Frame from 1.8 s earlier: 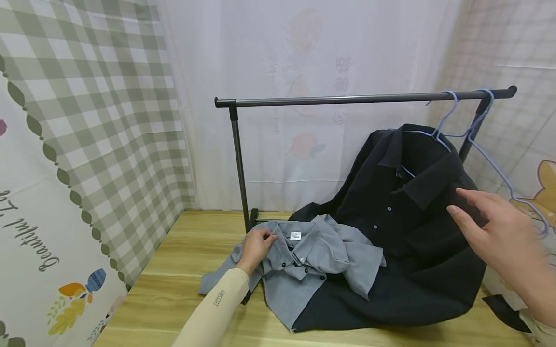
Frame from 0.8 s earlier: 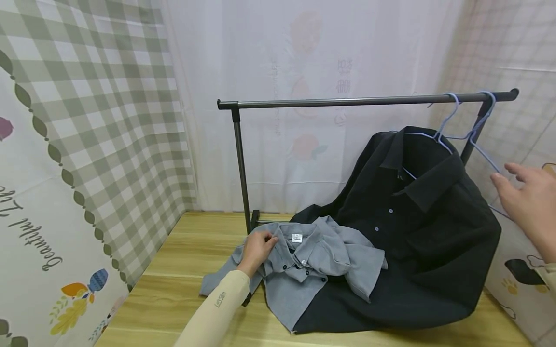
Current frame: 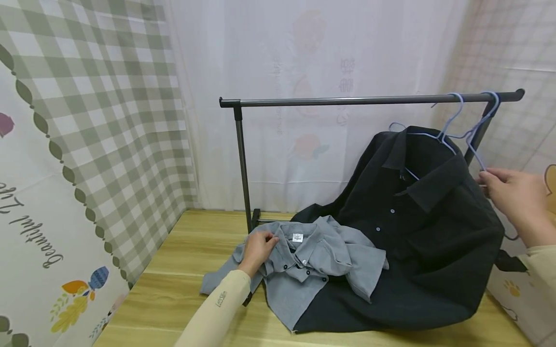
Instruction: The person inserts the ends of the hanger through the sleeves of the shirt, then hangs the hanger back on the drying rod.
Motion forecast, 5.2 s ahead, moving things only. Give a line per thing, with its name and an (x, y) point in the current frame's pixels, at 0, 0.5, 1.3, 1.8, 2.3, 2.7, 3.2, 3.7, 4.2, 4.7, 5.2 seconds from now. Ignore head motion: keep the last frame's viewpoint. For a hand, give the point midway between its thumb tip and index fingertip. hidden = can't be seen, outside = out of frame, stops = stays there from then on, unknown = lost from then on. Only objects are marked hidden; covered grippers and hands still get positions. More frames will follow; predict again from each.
blue wire hanger: (468, 141) (479, 132) (507, 163) (512, 184) (539, 199) (535, 159) (528, 169) (516, 184) (503, 188) (416, 195) (365, 213)
right hand: (495, 172) (497, 169) (502, 203) (506, 219) (529, 239) (553, 238) outside (532, 229) (490, 228) (432, 233) (399, 244)

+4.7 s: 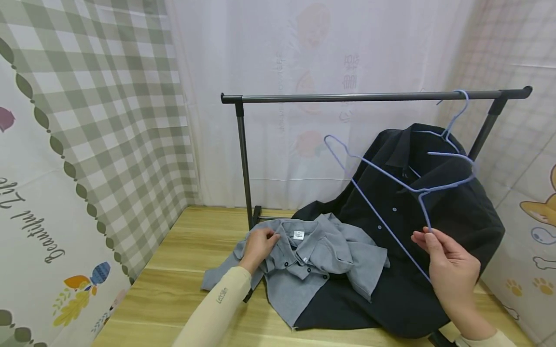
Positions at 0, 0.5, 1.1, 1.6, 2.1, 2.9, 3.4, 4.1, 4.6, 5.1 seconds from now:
gray button-up shirt: (306, 261) (306, 261) (305, 262) (306, 264) (303, 265) (301, 264) (301, 264) (300, 264) (299, 258) (298, 253)
blue wire hanger: (419, 194) (367, 211) (355, 222) (341, 214) (318, 209) (294, 214) (295, 215) (304, 217) (321, 209) (332, 204)
left hand: (284, 239) (284, 234) (280, 224) (288, 229) (288, 233) (291, 227) (292, 227) (301, 229) (267, 232) (250, 236)
right hand: (434, 232) (401, 242) (394, 248) (380, 233) (353, 219) (328, 223) (325, 224) (309, 228) (327, 219) (337, 213)

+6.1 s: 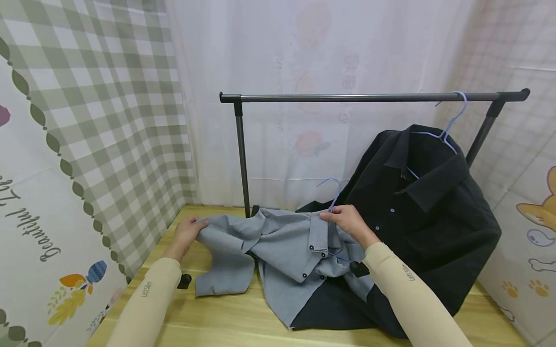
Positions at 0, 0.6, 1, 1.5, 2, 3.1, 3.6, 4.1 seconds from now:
blue wire hanger: (330, 210) (323, 218) (324, 220) (324, 223) stops
left hand: (210, 224) (198, 233) (204, 250) (228, 279) (198, 264) unknown
right hand: (334, 220) (327, 230) (325, 235) stops

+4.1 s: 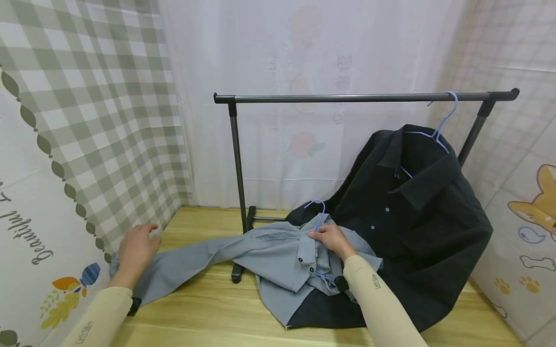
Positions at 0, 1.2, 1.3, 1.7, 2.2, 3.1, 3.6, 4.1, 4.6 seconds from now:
blue wire hanger: (320, 225) (320, 224) (320, 224) (316, 218) (315, 212) (315, 210) (310, 213) (300, 215) (285, 212)
left hand: (161, 233) (218, 240) (215, 236) (251, 234) (236, 228) (241, 226) (254, 212) (291, 227) (277, 221)
right hand: (321, 239) (320, 239) (321, 239) (321, 234) (316, 226) (315, 222) (311, 225) (303, 228) (306, 235)

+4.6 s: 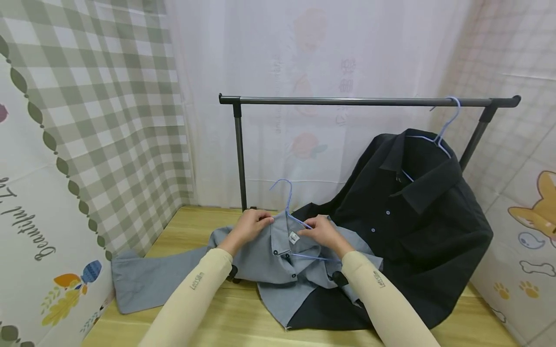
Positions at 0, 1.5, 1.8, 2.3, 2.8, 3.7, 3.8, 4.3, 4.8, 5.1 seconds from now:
gray button-up shirt: (283, 263) (279, 253) stops
blue wire hanger: (287, 213) (253, 190) (257, 193) (256, 188) (259, 188) (256, 191) (256, 190) (264, 190) (257, 190) (256, 187)
left hand: (279, 221) (246, 201) (249, 204) (251, 200) (253, 200) (250, 202) (250, 202) (256, 202) (249, 201) (247, 200)
right hand: (307, 236) (323, 245) (341, 223) (324, 221) (298, 240) (335, 213) (336, 212) (331, 210) (333, 211) (337, 214)

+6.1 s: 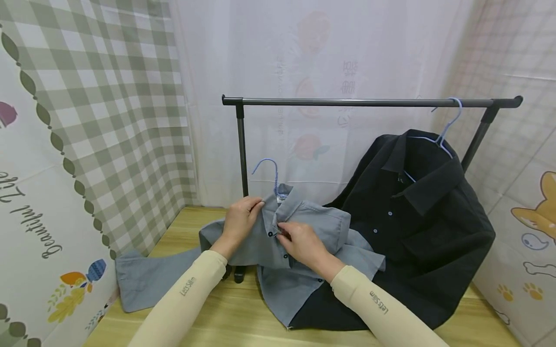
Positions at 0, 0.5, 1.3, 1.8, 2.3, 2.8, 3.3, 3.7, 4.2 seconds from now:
blue wire hanger: (276, 192) (263, 189) (260, 187) (265, 187) (260, 188) (264, 191) (270, 196) (256, 193) (266, 200)
left hand: (268, 204) (257, 200) (255, 199) (260, 200) (255, 199) (259, 202) (263, 206) (251, 204) (260, 209)
right hand: (283, 232) (294, 240) (309, 255) (272, 271) (296, 259) (302, 201) (295, 201) (318, 205) (306, 214)

